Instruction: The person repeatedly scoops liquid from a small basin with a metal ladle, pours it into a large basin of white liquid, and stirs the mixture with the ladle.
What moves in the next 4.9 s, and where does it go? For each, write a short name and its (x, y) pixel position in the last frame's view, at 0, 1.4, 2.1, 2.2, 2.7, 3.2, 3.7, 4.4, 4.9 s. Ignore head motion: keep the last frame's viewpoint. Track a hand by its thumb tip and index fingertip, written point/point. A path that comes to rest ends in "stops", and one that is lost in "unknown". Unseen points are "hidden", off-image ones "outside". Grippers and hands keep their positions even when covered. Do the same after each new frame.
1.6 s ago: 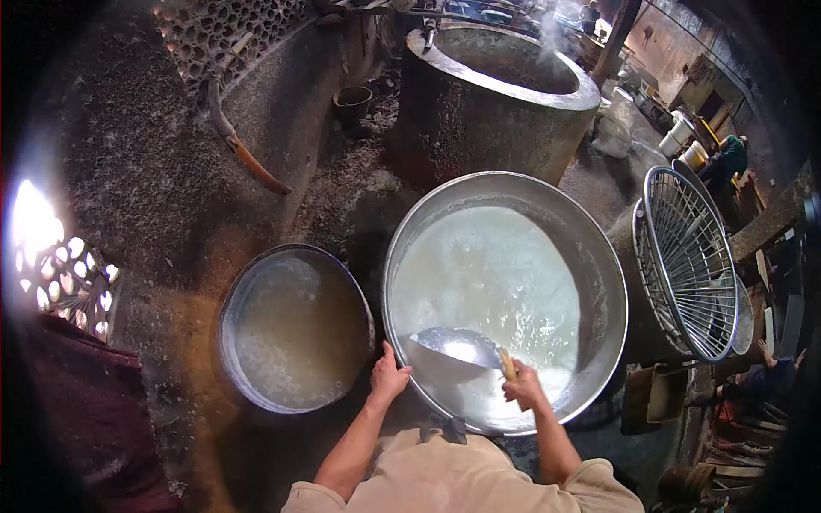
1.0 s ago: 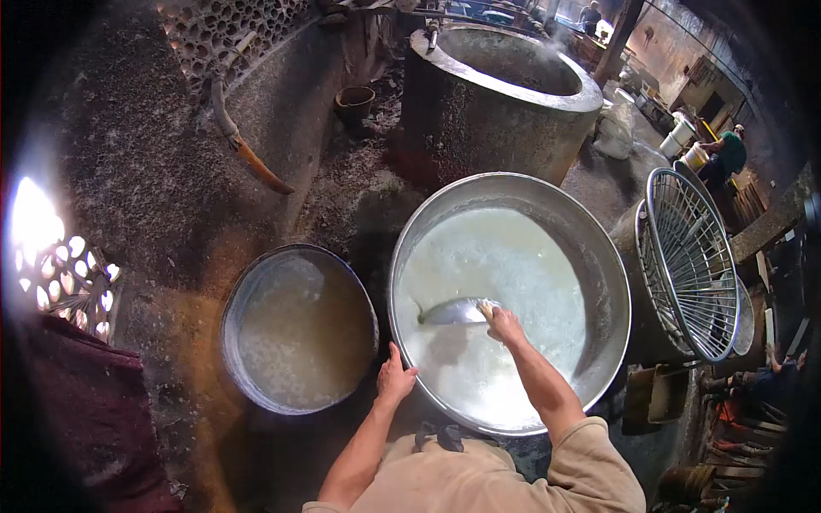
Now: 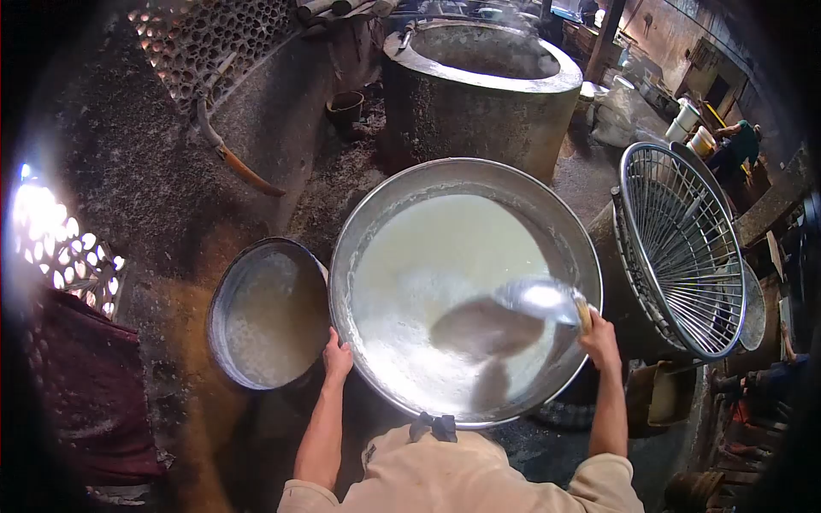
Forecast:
metal ladle with wooden handle: (544, 301) (374, 256) (450, 338) (467, 348) (540, 302) (486, 311) (414, 339) (397, 279) (461, 347)
left hand: (347, 344)/(330, 327) (343, 345)/(319, 310) (347, 343)/(323, 312) (348, 343)/(324, 314) (348, 342)/(329, 322) stops
right hand: (584, 332)/(585, 311) (419, 286)/(417, 266) (477, 356)/(481, 346) (494, 366)/(498, 354) (581, 334)/(578, 314) (517, 335)/(519, 325) (443, 375)/(450, 361) (432, 294)/(433, 284) (488, 365)/(491, 354)

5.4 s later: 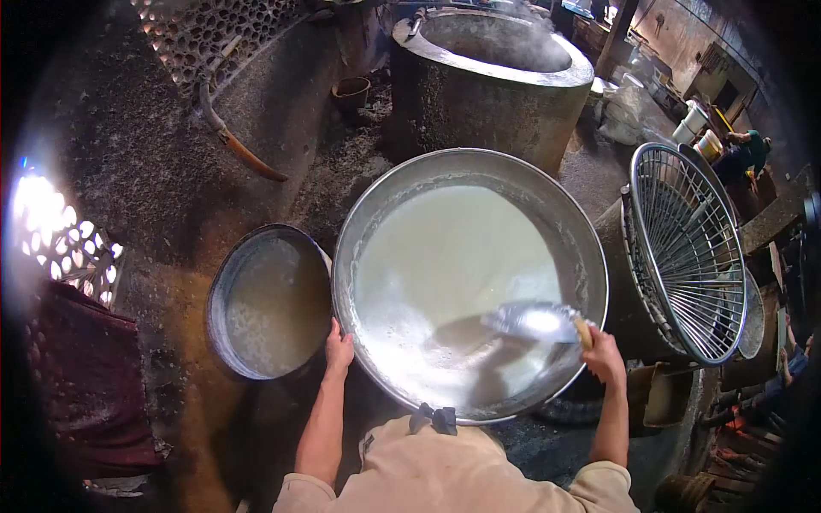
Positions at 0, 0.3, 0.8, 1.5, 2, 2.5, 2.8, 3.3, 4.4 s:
metal ladle with wooden handle: (535, 322) (529, 281) (453, 326) (388, 249) (426, 302) (491, 358) (534, 323) (492, 305) (396, 248)
right hand: (584, 350)/(580, 327) (557, 312)/(562, 298) (479, 357)/(484, 344) (436, 283)/(435, 256) (459, 318)/(462, 309) (527, 378)/(530, 365) (584, 349)/(581, 327) (522, 333)/(523, 323) (433, 270)/(434, 253)

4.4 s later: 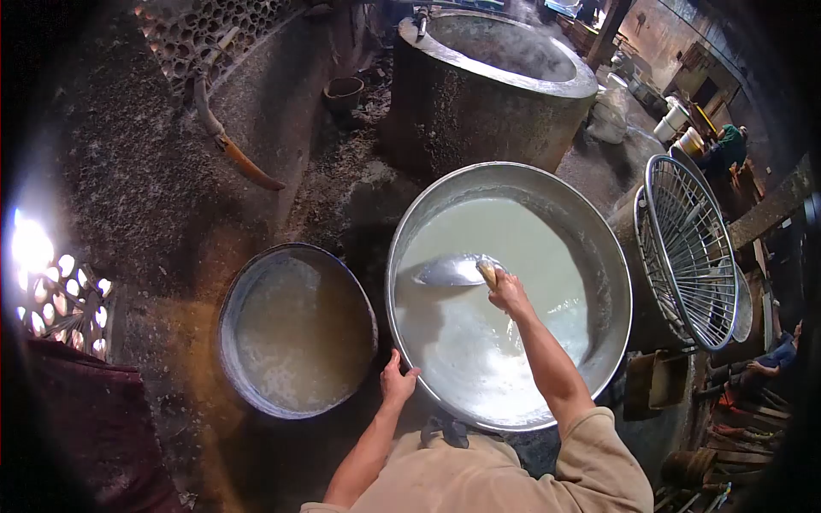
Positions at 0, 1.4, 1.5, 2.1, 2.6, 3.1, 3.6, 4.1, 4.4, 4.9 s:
metal ladle with wooden handle: (457, 272) (577, 289) (562, 297) (487, 346) (460, 285) (480, 320) (549, 369) (591, 286) (552, 314) (495, 367)
right hand: (499, 294)/(497, 276) (600, 318)/(601, 306) (588, 324)/(588, 313) (517, 378)/(520, 360) (517, 314)/(511, 287) (515, 335)/(515, 323) (582, 380)/(582, 369) (614, 319)/(616, 303) (581, 336)/(581, 325) (528, 391)/(529, 382)

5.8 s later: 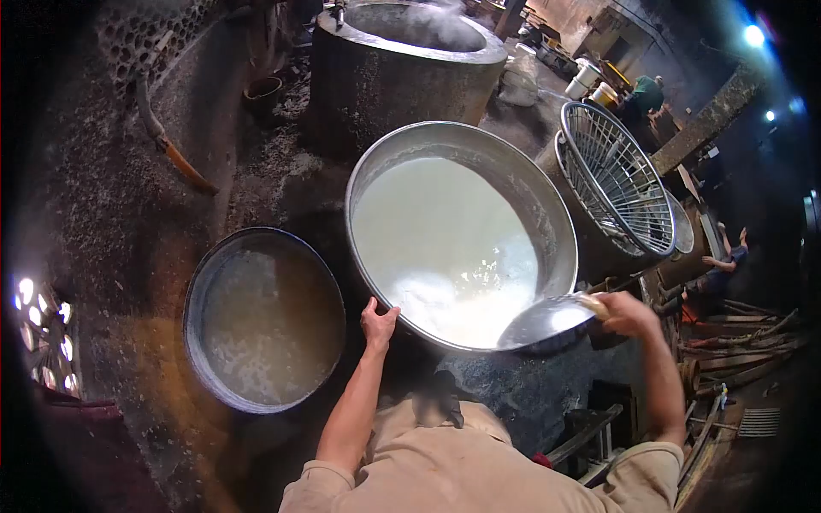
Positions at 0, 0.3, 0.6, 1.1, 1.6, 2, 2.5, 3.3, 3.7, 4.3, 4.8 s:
metal ladle with wooden handle: (549, 322) (625, 319) (664, 212) (360, 188) (243, 263) (272, 312) (239, 345) (425, 239) (474, 251) (435, 247) (257, 236)
left hand: (398, 308)/(381, 299) (397, 307)/(385, 300) (399, 309)/(374, 299) (312, 413)/(304, 408) (319, 488)/(318, 488) outside/(350, 510) (342, 506)/(344, 501) (354, 456)/(351, 454) (350, 456)/(345, 455) (337, 443)/(332, 440) (320, 486)/(317, 484)
right hand: (607, 328)/(593, 304) (680, 321)/(675, 297) (652, 269)/(656, 261) (375, 280)/(377, 277) (282, 266)/(287, 273) (303, 349)/(304, 350) (283, 370)/(286, 368) (483, 276)/(488, 275) (496, 297)/(499, 296) (432, 297)/(442, 300) (306, 267)/(310, 265)

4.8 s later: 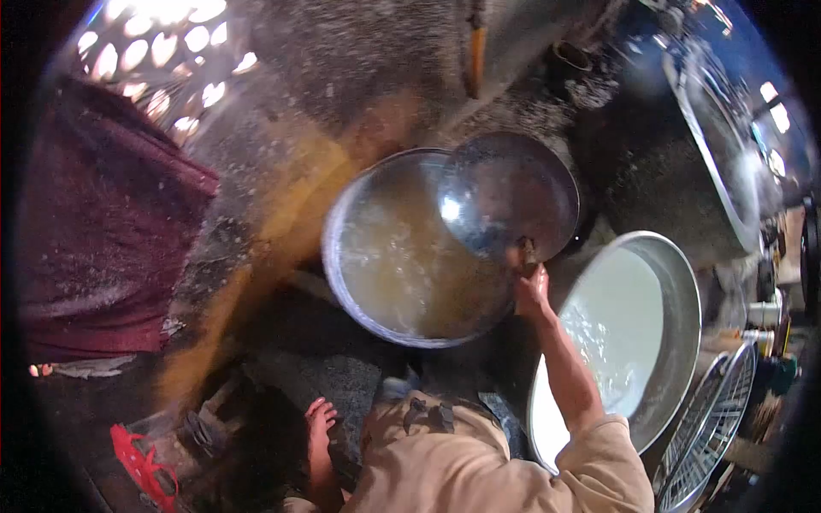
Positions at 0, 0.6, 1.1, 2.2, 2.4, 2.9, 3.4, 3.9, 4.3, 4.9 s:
metal ladle with wooden handle: (508, 199) (411, 256) (455, 257) (604, 380) (600, 379) (601, 293) (455, 221) (408, 251) (453, 254) (617, 351)
left hand: (324, 406)/(322, 399) (299, 446)/(307, 443) (320, 415)/(322, 413) (376, 409)/(370, 399) (385, 407)/(378, 395) (356, 409)/(354, 402) (297, 417)/(294, 413) (297, 432)/(297, 429) (320, 413)/(320, 410) (373, 407)/(371, 401)
right hand: (519, 270)/(523, 270) (414, 309)/(415, 314) (476, 332)/(481, 333) (570, 416)/(571, 417) (560, 398)/(561, 401) (550, 366)/(551, 369) (488, 260)/(492, 255) (415, 308)/(418, 310) (468, 330)/(473, 328) (608, 416)/(609, 416)

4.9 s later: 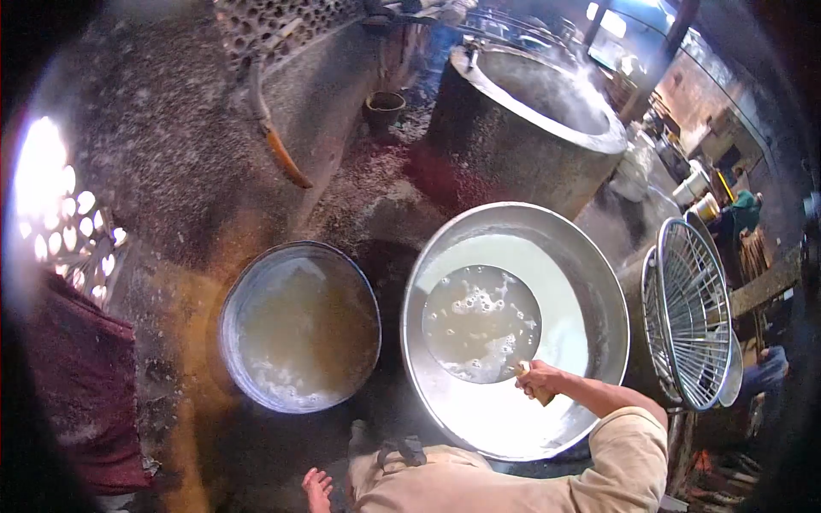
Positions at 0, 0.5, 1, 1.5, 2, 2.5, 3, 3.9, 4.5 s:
metal ladle with wooden handle: (481, 324) (514, 346) (536, 355) (578, 298) (459, 300) (486, 360) (555, 397) (530, 358) (468, 365)
left hand: (314, 472)/(313, 469) (320, 461)/(317, 456) (337, 440)/(330, 433) (332, 437)/(328, 430) (313, 448)/(314, 443) (314, 435)/(316, 431) (408, 394)/(403, 384) (426, 396)/(407, 379) (419, 381)/(403, 360)
right hand: (516, 384)/(519, 383) (510, 400)/(514, 399) (535, 402)/(537, 401) (595, 341)/(601, 334) (488, 317)/(489, 303) (515, 376)/(515, 368) (587, 412)/(589, 403) (549, 384)/(553, 377) (508, 402)/(511, 385)

